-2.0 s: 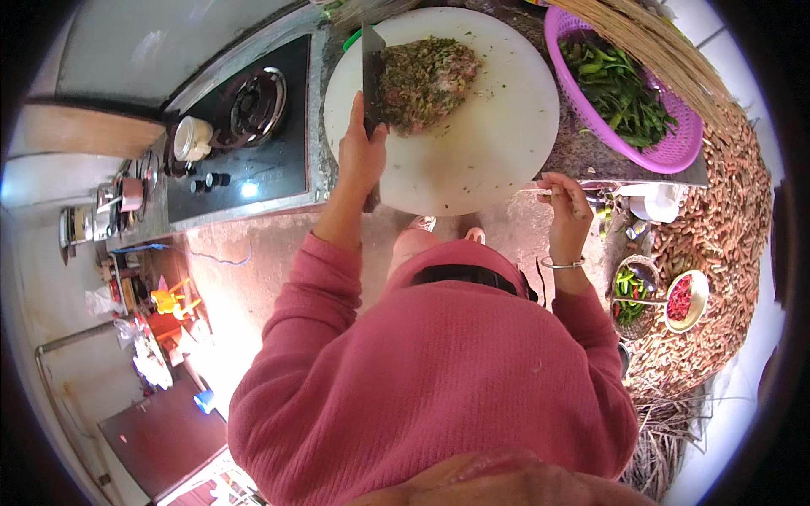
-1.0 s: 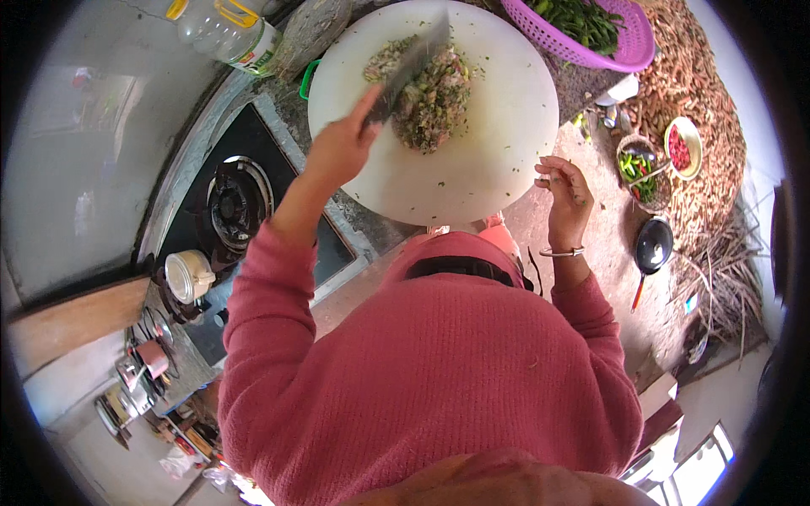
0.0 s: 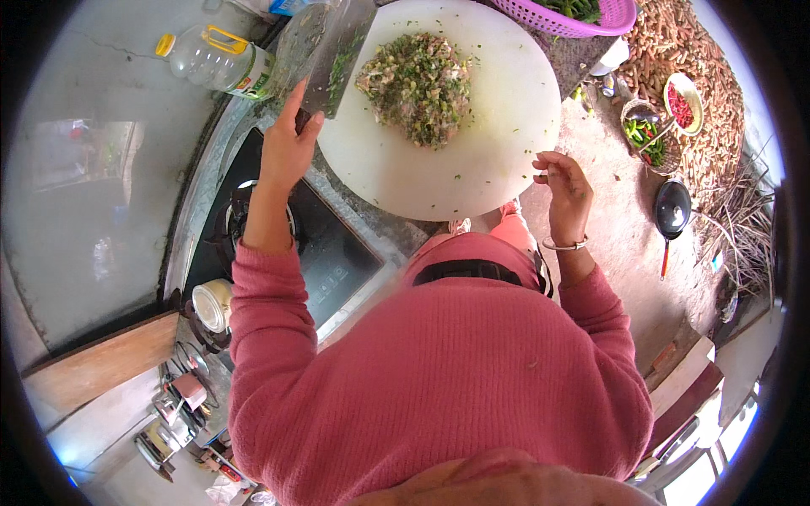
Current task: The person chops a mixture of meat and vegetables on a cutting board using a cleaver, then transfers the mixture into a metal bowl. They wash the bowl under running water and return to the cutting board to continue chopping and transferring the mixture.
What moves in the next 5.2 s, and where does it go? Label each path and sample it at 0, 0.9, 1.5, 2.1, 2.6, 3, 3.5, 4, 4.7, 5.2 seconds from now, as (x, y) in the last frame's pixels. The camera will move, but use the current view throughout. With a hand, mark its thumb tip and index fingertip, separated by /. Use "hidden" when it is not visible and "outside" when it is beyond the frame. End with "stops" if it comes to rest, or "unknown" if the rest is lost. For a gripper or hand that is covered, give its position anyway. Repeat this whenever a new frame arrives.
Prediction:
steel cleaver: (337, 57) (432, 82) (389, 44) (432, 174) (392, 51) (405, 56) (372, 65) (346, 178) (356, 62) (409, 75)
left hand: (318, 114)/(301, 80) (390, 135)/(395, 91) (369, 108)/(353, 65) (377, 185)/(403, 157) (359, 114)/(347, 64) (388, 129)/(369, 78) (403, 135)/(361, 99) (387, 210)/(343, 197) (395, 124)/(332, 99) (432, 140)/(399, 108)
right hand: (552, 168)/(545, 157) (555, 176)/(548, 165) (564, 179)/(557, 166) (562, 176)/(556, 162) (567, 164)/(560, 153) (562, 101)/(551, 92) (557, 71)/(549, 68) (551, 74)/(542, 73) (563, 78)/(553, 74) (562, 75)/(552, 73)

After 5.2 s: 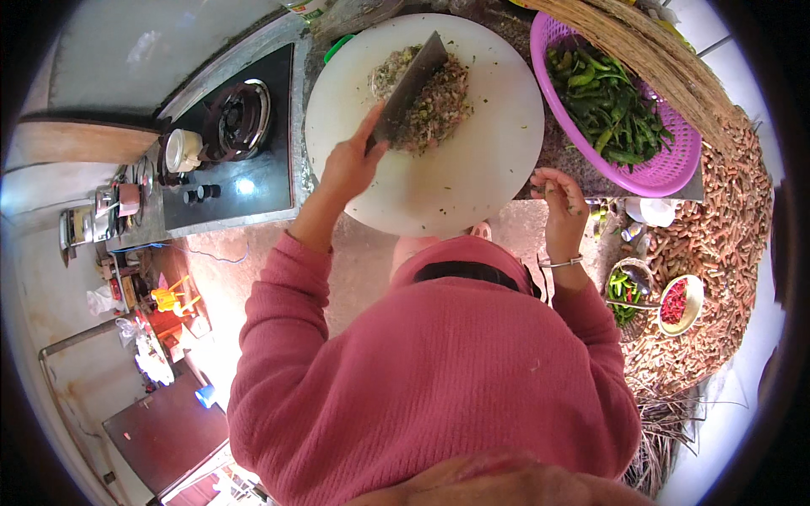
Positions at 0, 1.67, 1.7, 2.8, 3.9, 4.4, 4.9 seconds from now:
steel cleaver: (409, 86) (379, 102) (382, 96) (477, 116) (380, 95) (353, 74) (311, 87)
left hand: (384, 148)/(380, 106) (370, 131)/(386, 88) (371, 133)/(388, 92) (459, 151)/(451, 112) (367, 137)/(364, 97) (334, 120)/(322, 88) (308, 136)/(295, 107)
right hand: (552, 182)/(544, 173) (495, 230)/(495, 215) (495, 229)/(496, 215) (565, 200)/(558, 189) (541, 202)/(536, 189) (543, 196)/(537, 185) (541, 193)/(536, 181)

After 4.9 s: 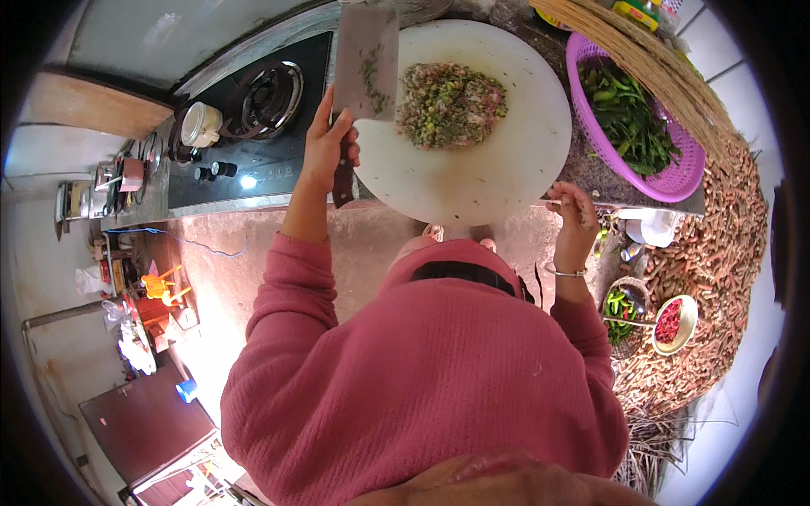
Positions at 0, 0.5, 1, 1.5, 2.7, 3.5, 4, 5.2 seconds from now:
steel cleaver: (366, 66) (393, 76) (358, 112) hidden hidden hidden hidden hidden
stainless steel bowl: hidden hidden hidden hidden (233, 496) (233, 496) (233, 496) outside
left hand: (348, 117)/(336, 89) (401, 108)/(396, 92) (329, 213)/(326, 208) (250, 343)/(232, 335) (304, 451)/(311, 453) (341, 475)/(343, 474) (265, 493)/(266, 492) (278, 505)/(280, 505)
right hand: (565, 196)/(562, 185) (528, 162)/(523, 153) (326, 166)/(317, 179) (207, 323)/(215, 336) (186, 400)/(189, 398) (210, 461)/(209, 460) (221, 474)/(224, 470) (252, 502)/(251, 504)

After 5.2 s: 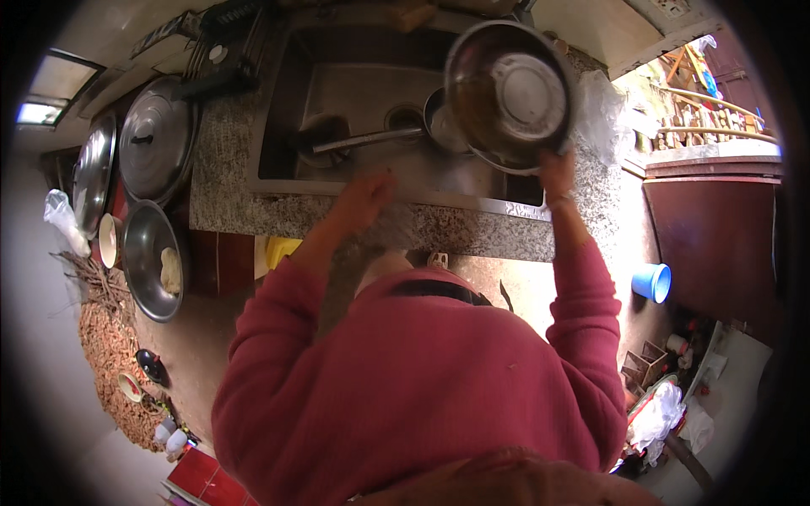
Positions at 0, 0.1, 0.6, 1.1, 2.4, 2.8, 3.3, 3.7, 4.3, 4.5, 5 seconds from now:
stainless steel bowl: (510, 96) (478, 85) (460, 97) (431, 96) (468, 121) (446, 128) (472, 99) (452, 131) (436, 127) (422, 105) (411, 105)
tan loofah sponge: (411, 16) (411, 16) (411, 16) (411, 16) (440, 98) (487, 147) (491, 141) (483, 71) (368, 82) (360, 71) (478, 68)
left hand: (388, 193)/(392, 182) (386, 193)/(389, 182) (423, 131)/(415, 132) (393, 135)/(391, 137) (436, 107)/(421, 81) (479, 166)/(492, 139) (476, 162)/(487, 127) (462, 108)/(474, 79) (378, 100)/(353, 78) (363, 91)/(337, 59) (439, 83)/(479, 76)
right hand: (541, 143)/(553, 121) (514, 125)/(533, 91) (494, 133)/(485, 125) (485, 45)/(495, 19) (486, 165)/(479, 152) (479, 178)/(472, 157) (495, 137)/(499, 126) (477, 165)/(476, 149) (468, 168)/(467, 145) (455, 157)/(454, 132) (457, 97)/(457, 73)

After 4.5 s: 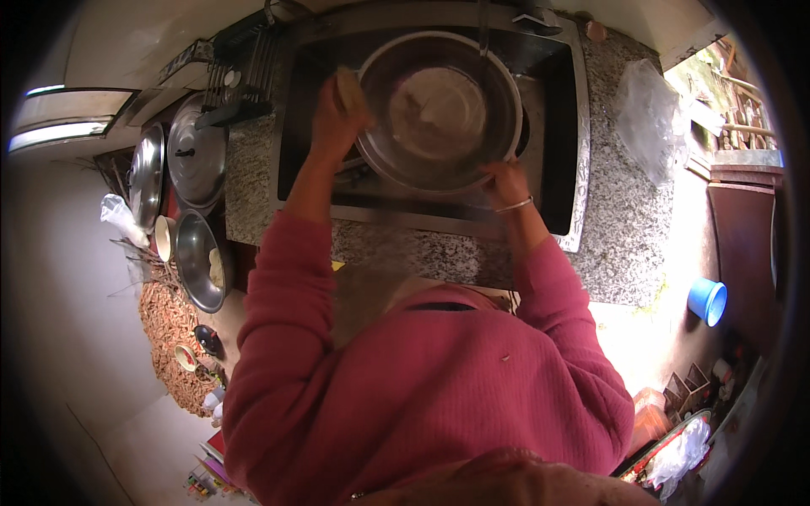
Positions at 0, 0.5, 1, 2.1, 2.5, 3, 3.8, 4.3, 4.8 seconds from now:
stainless steel bowl: (438, 113) (415, 120) (428, 127) (475, 108) (444, 91) (443, 84) (454, 141) (464, 89) (410, 62)
tan loofah sponge: (351, 92) (460, 82) (393, 46) (395, 102) (354, 62) (370, 59) (388, 122) (265, 137) (256, 166)
left hand: (367, 107)/(339, 75) (436, 96)/(477, 86) (400, 69)/(381, 31) (399, 121)/(393, 87) (378, 86)/(342, 50) (384, 95)/(377, 38) (406, 138)/(414, 93) (307, 137)/(286, 116) (293, 256)/(286, 242)
right hand: (483, 166)/(482, 137) (474, 103)/(472, 73) (483, 148)/(482, 107) (513, 165)/(515, 136) (477, 140)/(472, 129) (507, 70)/(506, 47) (490, 107)/(450, 72) (542, 114)/(506, 59) (489, 108)/(484, 62)

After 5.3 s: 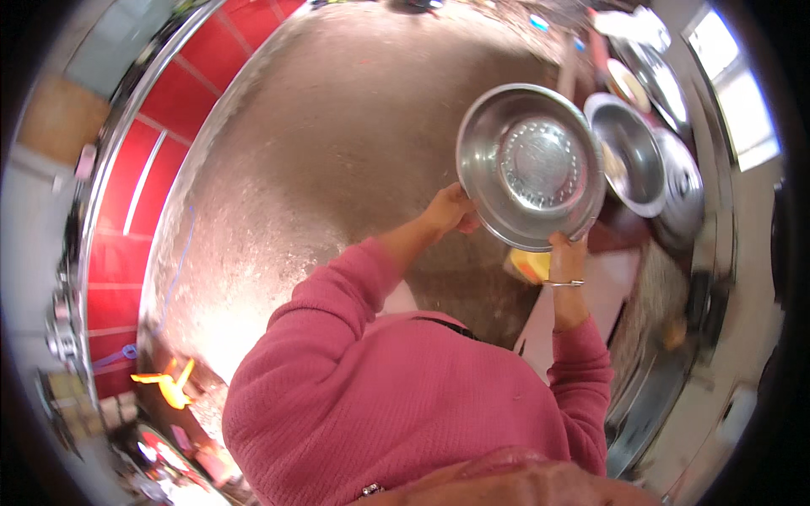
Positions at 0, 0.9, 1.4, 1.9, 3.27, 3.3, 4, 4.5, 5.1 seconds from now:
stainless steel bowl: (530, 167) (387, 30) outside outside outside outside outside stops
left hand: (480, 200)/(481, 197) (222, 151)/(223, 152) (215, 83)/(217, 81) (217, 19)/(215, 21) outside stops
right hand: (553, 232)/(574, 202) (399, 28)/(404, 39) (368, 7)/(363, 13) outside outside outside outside stops

